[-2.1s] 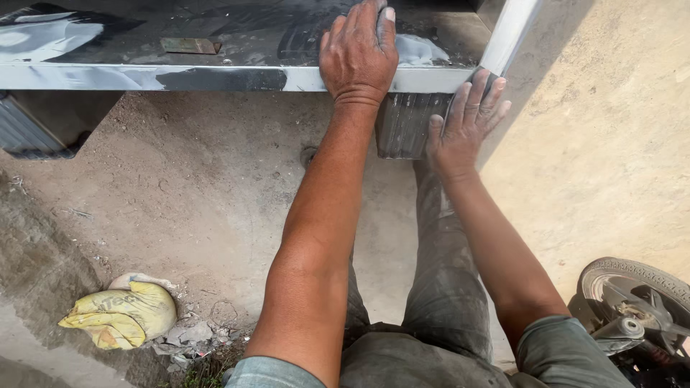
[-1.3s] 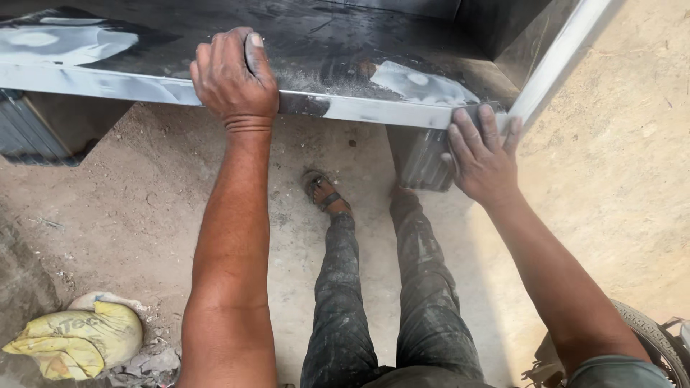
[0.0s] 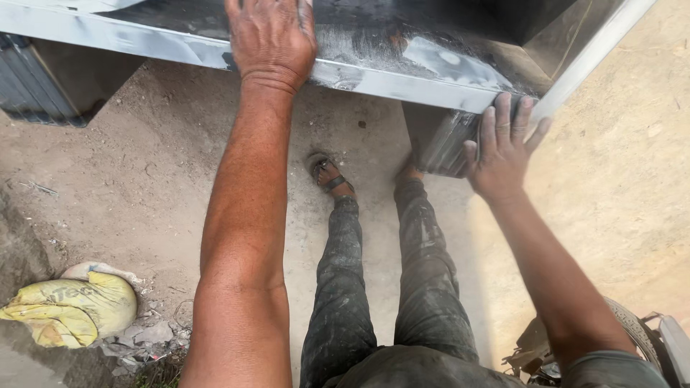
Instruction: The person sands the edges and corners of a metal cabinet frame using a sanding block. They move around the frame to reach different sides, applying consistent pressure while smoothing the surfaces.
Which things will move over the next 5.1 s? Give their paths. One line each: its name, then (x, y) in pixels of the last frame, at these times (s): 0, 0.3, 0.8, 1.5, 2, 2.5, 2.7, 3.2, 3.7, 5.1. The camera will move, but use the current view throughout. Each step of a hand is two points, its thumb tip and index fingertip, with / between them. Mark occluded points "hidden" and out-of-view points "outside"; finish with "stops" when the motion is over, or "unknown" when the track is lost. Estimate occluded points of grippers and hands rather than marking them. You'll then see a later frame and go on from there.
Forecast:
dark sanding block: (505, 116) (431, 108) (462, 44) (420, 52) (435, 29) (427, 90) (440, 67) (431, 92) (413, 60) (391, 58)
left hand: (310, 6)/outside (340, 21)/(320, 3) (318, 25)/(312, 15) (317, 26)/(311, 7) (315, 21)/(308, 3) (319, 23)/(313, 7) (319, 23)/(313, 7) (311, 18)/(307, 4) (316, 22)/(312, 5) (314, 32)/(308, 17)
right hand: (448, 131)/(467, 92) (404, 116)/(419, 75) (419, 30)/(415, 39) (397, 42)/(389, 46) (422, 40)/(422, 43) (421, 95)/(429, 56) (428, 94)/(436, 44) (443, 114)/(443, 49) (405, 50)/(398, 46) (390, 45)/(394, 52)

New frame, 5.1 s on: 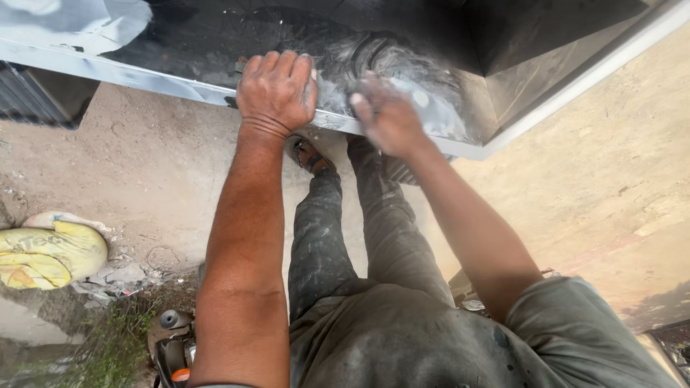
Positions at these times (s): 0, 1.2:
dark sanding block: (372, 102) (363, 162)
left hand: (308, 78)/(304, 66) (322, 73)/(317, 58)
right hand: (373, 100)/(375, 90) (385, 192)/(383, 161)

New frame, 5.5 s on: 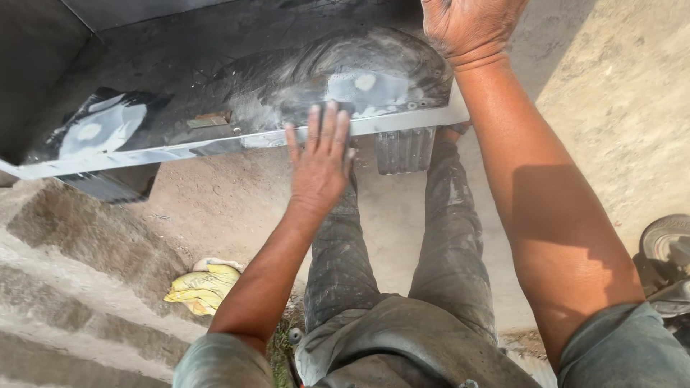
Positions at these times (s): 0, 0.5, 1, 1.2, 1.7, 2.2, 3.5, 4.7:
dark sanding block: (329, 121) (344, 138) (401, 144) (388, 144) (424, 125) (475, 136) (496, 78) (428, 115)
left hand: (376, 145)/(367, 104) (399, 132)/(369, 110) (419, 129)/(371, 126) (426, 119)/(387, 129) (457, 103)/(415, 123) (505, 101)/(464, 130) (530, 53)/(489, 98) (456, 76)/(418, 98)

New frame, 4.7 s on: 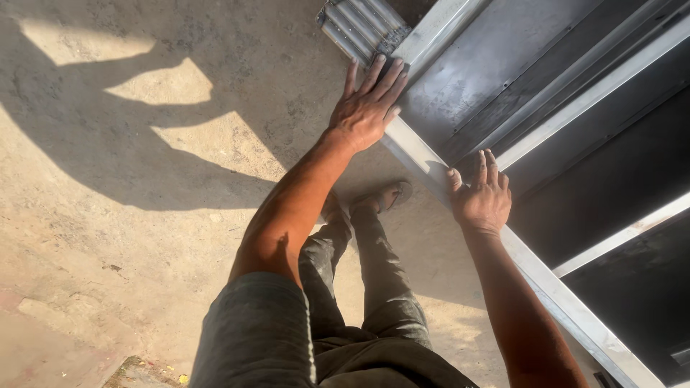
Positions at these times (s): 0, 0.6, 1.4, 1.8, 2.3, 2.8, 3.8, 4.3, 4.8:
dark sanding block: (386, 73) outside (382, 106) (415, 147) (374, 108) (424, 178) (485, 204) (497, 212) (496, 269)
left hand: (398, 112)/(405, 78) (458, 35)/(474, 1) (397, 130)/(407, 92) (423, 181)/(429, 145) (410, 138)/(383, 116) (437, 161)/(398, 142) (487, 223)/(496, 191) (477, 242)/(504, 217) (490, 286)/(501, 271)
right hand: (451, 170)/(484, 149) (453, 177)/(490, 156) (460, 172)/(497, 152) (456, 174)/(488, 156) (462, 172)/(485, 153) (464, 171)/(489, 152) (577, 282)/(590, 250) (387, 289)/(406, 278) (370, 257)/(394, 253)

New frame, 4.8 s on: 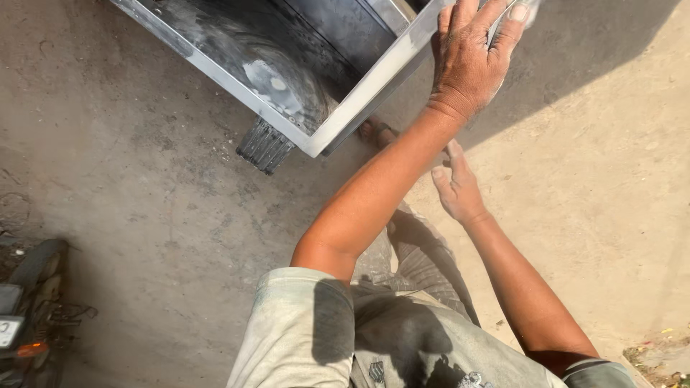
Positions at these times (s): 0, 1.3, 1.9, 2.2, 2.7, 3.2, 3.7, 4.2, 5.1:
dark sanding block: (485, 16) (365, 112) (360, 121) (444, 24) hidden hidden hidden hidden hidden
left hand: (506, 30)/(497, 1) (346, 93)/(342, 89) (344, 97)/(340, 101) (347, 91)/(343, 93) (344, 100)/(339, 98) (436, 11)/(431, 8) outside outside unknown
right hand: (435, 181)/(449, 144) (350, 114)/(374, 96) (349, 116)/(380, 95) (412, 51)/(450, 30) outside outside outside unknown

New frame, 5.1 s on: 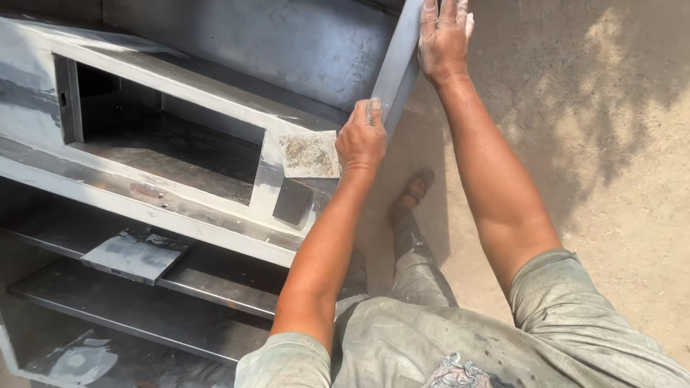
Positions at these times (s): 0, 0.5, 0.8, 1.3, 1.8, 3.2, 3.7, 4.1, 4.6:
dark sanding block: (433, 16) outside outside outside outside hidden outside outside outside
left hand: (378, 111)/(373, 110) (382, 108)/(376, 108) (381, 106)/(377, 109) (397, 65)/(390, 60) outside outside outside outside outside
right hand: (427, 25)/outside outside outside outside outside outside outside outside outside

